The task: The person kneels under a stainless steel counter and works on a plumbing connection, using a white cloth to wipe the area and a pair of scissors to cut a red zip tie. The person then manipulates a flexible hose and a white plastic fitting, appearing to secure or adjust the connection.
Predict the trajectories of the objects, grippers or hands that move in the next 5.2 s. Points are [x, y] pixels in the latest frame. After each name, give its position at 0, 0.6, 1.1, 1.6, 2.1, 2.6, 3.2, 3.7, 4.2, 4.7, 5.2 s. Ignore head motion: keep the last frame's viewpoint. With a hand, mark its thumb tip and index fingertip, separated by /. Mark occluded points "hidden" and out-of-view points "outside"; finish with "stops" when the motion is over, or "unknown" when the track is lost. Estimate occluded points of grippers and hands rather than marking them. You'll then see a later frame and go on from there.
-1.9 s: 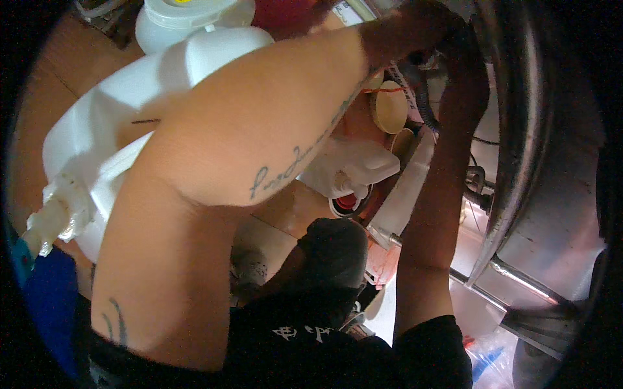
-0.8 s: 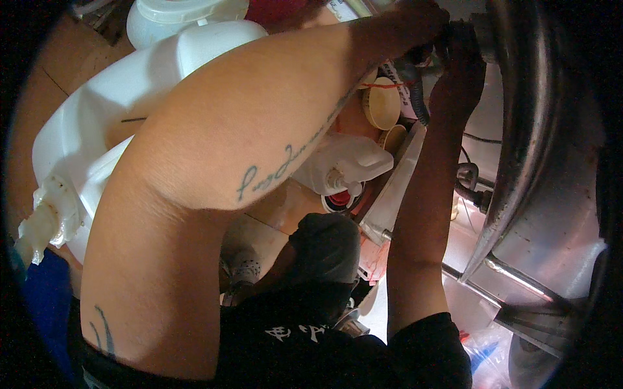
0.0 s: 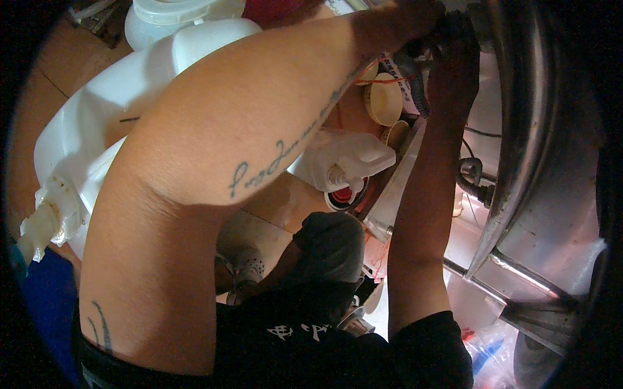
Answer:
grey corrugated drain hose: [413, 76] [411, 72] [413, 76] [411, 66] [389, 56] hidden hidden hidden [417, 83] [432, 108] [423, 96]
left hand: [425, 30]/[428, 22] [412, 28]/[416, 20] [413, 28]/[419, 22] [412, 30]/[416, 22] [405, 34]/[408, 25] [415, 69]/[413, 64] [414, 95]/[414, 100] [398, 89]/[397, 97] [391, 88]/[388, 98] [408, 96]/[396, 104] [398, 85]/[391, 93]
right hand: [440, 42]/[445, 20] [441, 56]/[441, 36] [441, 32]/[438, 16] [423, 37]/[426, 19] [442, 76]/[443, 61] [426, 109]/[417, 89] [431, 125]/[426, 109] [395, 145]/[404, 132] [410, 122]/[418, 113] [428, 181]/[420, 161] [407, 174]/[419, 154]

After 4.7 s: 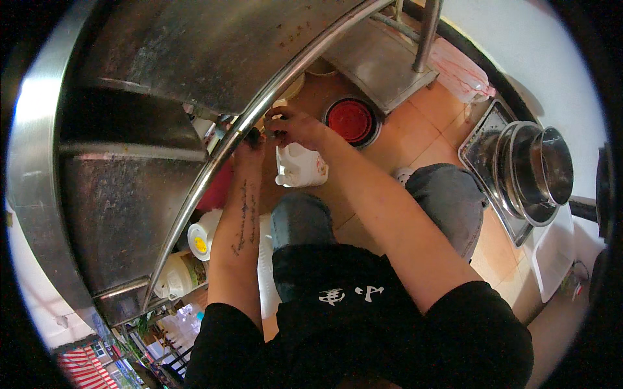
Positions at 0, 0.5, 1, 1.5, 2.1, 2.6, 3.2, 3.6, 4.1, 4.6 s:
left hand: [236, 125]/[249, 124] [237, 126]/[247, 122] [238, 127]/[246, 122] [243, 132]/[248, 127] [257, 130]/[252, 123] [243, 129]/[252, 125] [242, 127]/[253, 123] [244, 126]/[254, 119] [256, 129]/[256, 125] [245, 126]/[253, 121]
right hand: [266, 125]/[266, 119] [270, 140]/[264, 117] [266, 144]/[258, 120] [263, 146]/[256, 125] [260, 135]/[252, 117] [252, 137]/[243, 119] [253, 136]/[251, 125] [253, 136]/[252, 124] [260, 137]/[260, 122] [254, 141]/[255, 125]

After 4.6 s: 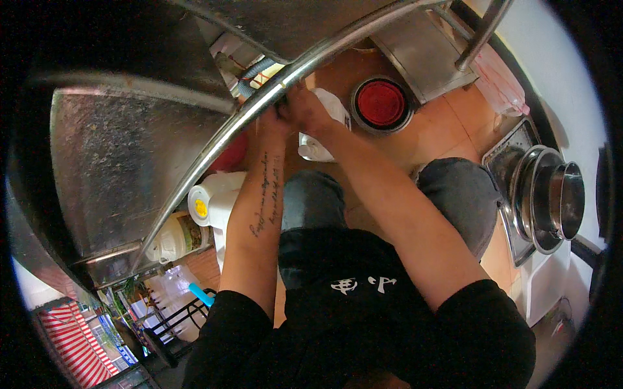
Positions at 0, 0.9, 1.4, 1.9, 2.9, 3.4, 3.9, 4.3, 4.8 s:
grey corrugated drain hose: [245, 83] [248, 82] [247, 85] [246, 84] [263, 103] [260, 112] [255, 124] [255, 123] [238, 92]
small black ring: hidden hidden hidden hidden [304, 88] [296, 95] [390, 114] [420, 91] [418, 93]
left hand: [270, 86]/[280, 83] [268, 89]/[279, 87] [272, 87]/[280, 84] [270, 86]/[278, 81] [253, 95]/[261, 98] [249, 99]/[261, 101] [244, 113]/[255, 107] [245, 118]/[252, 110] [246, 115]/[257, 108]
right hand: [279, 104]/[283, 87] [273, 91]/[285, 81] [273, 92]/[280, 70] [278, 99]/[280, 78] [295, 92]/[295, 86] [288, 100]/[284, 93] [388, 111]/[390, 106] [420, 95]/[424, 92] [288, 119]/[280, 111]

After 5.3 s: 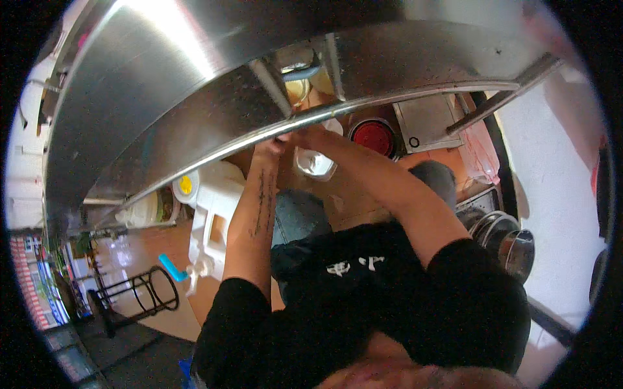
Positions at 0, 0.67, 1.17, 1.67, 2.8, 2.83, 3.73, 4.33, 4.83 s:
grey corrugated drain hose: [300, 74] [287, 90] [284, 88] [291, 87] [272, 91] [274, 89] [288, 87] [281, 80] [278, 82]
thin red tie: hidden hidden [294, 79] [284, 102] [297, 82] [296, 84] [297, 120] [296, 122] [293, 127]
left hand: [272, 121]/[278, 119] [296, 114]/[298, 113] [293, 121]/[296, 121] [310, 118]/[309, 119] [256, 113]/[267, 108] [258, 112]/[269, 108] [288, 93]/[298, 96] [290, 88]/[297, 89] [286, 96]/[295, 95]
right hand: [282, 135]/[288, 134] [306, 108]/[302, 101] [315, 64]/[315, 64] [309, 60]/[306, 60] [318, 79]/[316, 75] [316, 80]/[313, 76] [309, 101]/[307, 103] [323, 104]/[323, 100] [319, 117]/[318, 114]

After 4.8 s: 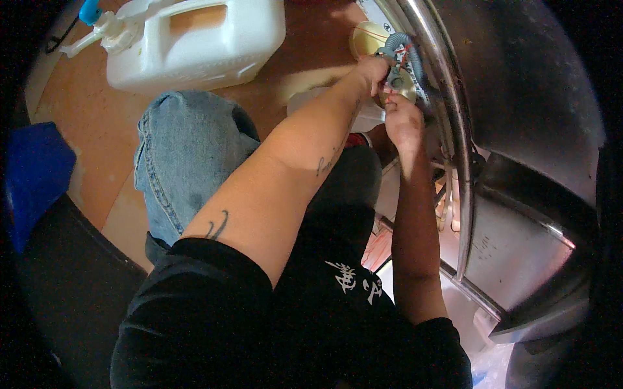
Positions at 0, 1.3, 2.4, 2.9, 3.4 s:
grey corrugated drain hose: [401, 44] [341, 36] hidden hidden hidden
left hand: [397, 58]/[397, 66] [301, 77]/[300, 72] [210, 144]/[204, 132] unknown
right hand: [389, 102]/[386, 98] [365, 118]/[368, 107] [274, 167]/[280, 164] unknown

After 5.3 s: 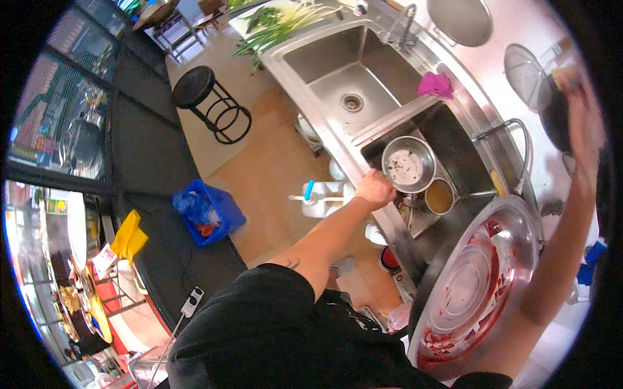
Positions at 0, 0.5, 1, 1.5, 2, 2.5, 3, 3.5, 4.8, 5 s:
yellow-handled scissors: hidden [312, 200] [301, 270] [255, 233] [253, 178] [249, 109] [213, 66] [251, 91] [182, 28] [177, 29]
left hand: [393, 190]/[386, 188] [308, 209]/[315, 210] [304, 272]/[311, 272] [270, 239]/[266, 226] [220, 193]/[224, 190] [187, 196]/[191, 202] [171, 168]/[173, 174] [157, 121]/[157, 124] [144, 82]/[141, 85] [154, 57]/[151, 58]
right hand: [568, 74]/[564, 57] [312, 226]/[312, 226] [318, 261]/[314, 257] [267, 235]/[267, 225] [249, 178]/[249, 171] [241, 104]/[242, 104] [204, 67]/[206, 64] [229, 86]/[235, 81] [187, 39]/[193, 35] [182, 43]/[188, 40]

